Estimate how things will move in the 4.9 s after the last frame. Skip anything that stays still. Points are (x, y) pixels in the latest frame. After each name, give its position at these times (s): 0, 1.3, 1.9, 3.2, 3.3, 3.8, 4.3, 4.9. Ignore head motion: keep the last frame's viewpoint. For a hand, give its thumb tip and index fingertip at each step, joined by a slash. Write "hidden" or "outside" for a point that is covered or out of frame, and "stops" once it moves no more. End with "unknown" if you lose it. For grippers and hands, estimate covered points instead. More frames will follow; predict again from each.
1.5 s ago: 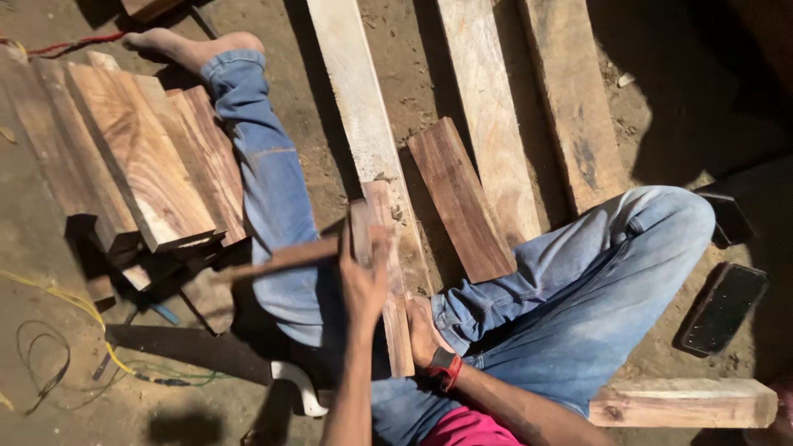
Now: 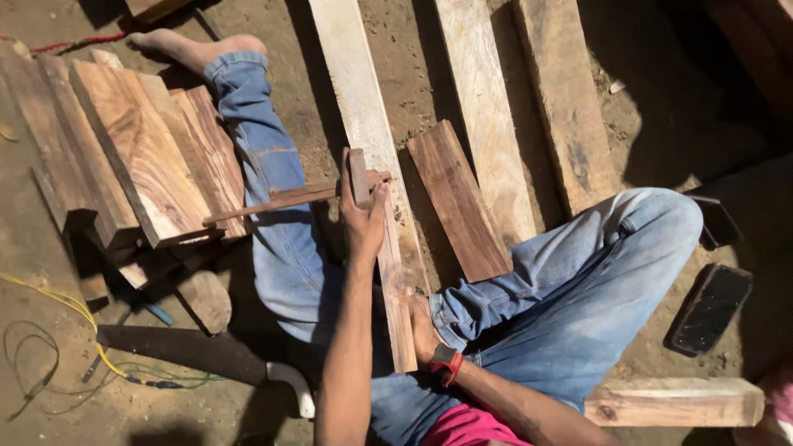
wooden marking gauge: (358, 181) (282, 322) (131, 319) (336, 292) (337, 290) (348, 279) (379, 279) (399, 295)
short brown wooden board: (393, 278) (401, 310) (210, 229) (90, 160) stops
short reddish striped wooden board: (458, 202) (458, 202) (447, 180) (444, 215) (442, 213) (427, 294) (428, 258) (421, 225)
left hand: (385, 194)/(349, 161) (287, 413)/(267, 286) (192, 333)/(155, 319) (359, 300)/(323, 271) (358, 304)/(324, 277) (408, 340)/(333, 268) (427, 299)/(386, 258) (417, 310)/(391, 282)
right hand: (410, 289)/(392, 305) (458, 258)/(471, 225) (421, 207)/(446, 162) (488, 237)/(424, 234) (490, 236)/(428, 228) (506, 326)/(469, 262) (506, 202)/(503, 183) (433, 244)/(402, 255)

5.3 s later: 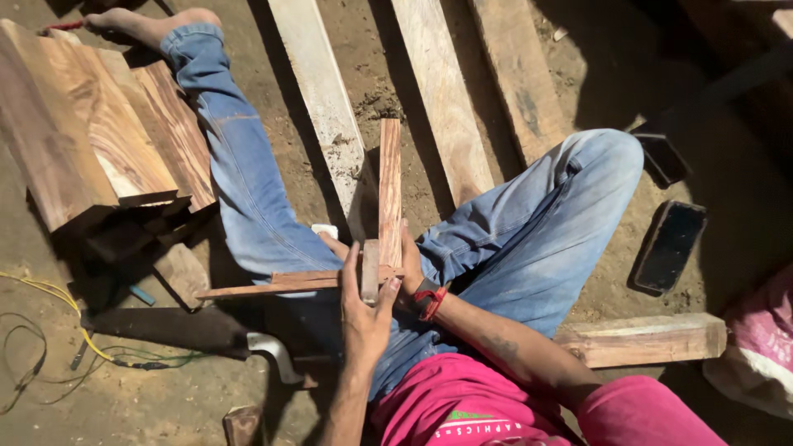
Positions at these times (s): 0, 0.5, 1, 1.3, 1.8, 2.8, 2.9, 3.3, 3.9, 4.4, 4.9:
wooden marking gauge: (369, 273) (366, 267) (372, 253) (370, 216) (377, 196) (372, 274) (366, 282) (309, 269) (346, 241) (336, 217) (334, 188)
short reddish striped wooden board: (390, 202) (387, 205) (388, 199) (388, 200) (392, 198) (389, 197) (393, 193) (382, 210) (370, 245) (369, 258) (369, 257)
left hand: (395, 284)/(356, 251) (395, 265)/(367, 230) (397, 255)/(370, 222) (387, 216)/(368, 190) (398, 213)/(370, 175) (395, 287)/(368, 253) (393, 288)/(368, 252) (339, 270)/(308, 245) (371, 247)/(338, 230) (363, 222)/(340, 203) (361, 192)/(329, 169)
right hand: (404, 218)/(377, 228) (401, 226)/(376, 230) (398, 218)/(374, 221) (399, 220)/(374, 216) (399, 216)/(374, 214) (398, 208)/(377, 216) (400, 208)/(376, 215) (396, 216)/(369, 231) (381, 251)/(358, 256) (380, 261)/(356, 264) (378, 261)/(355, 261)

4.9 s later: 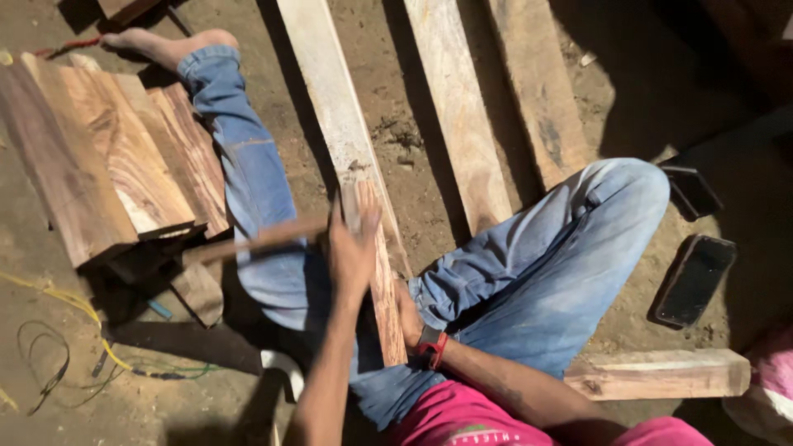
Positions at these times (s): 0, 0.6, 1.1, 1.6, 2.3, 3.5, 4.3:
wooden marking gauge: (349, 213) (350, 206) (341, 162) (345, 176) (353, 191) (351, 166) (306, 260)
short reddish striped wooden board: (382, 273) (381, 268) (378, 263) (382, 261) (387, 266) (388, 264) (370, 227)
left hand: (376, 217)/(344, 193) (376, 216)/(343, 191) (367, 154)/(333, 127) (357, 179)/(328, 143) (367, 195)/(341, 161) (365, 159)/(339, 130) (339, 261)/(310, 239)
right hand: (391, 277)/(368, 276) (391, 271)/(367, 273) (392, 268)/(365, 276) (392, 261)/(371, 284) (396, 267)/(372, 276) (396, 269)/(369, 277) (391, 149)/(377, 155)

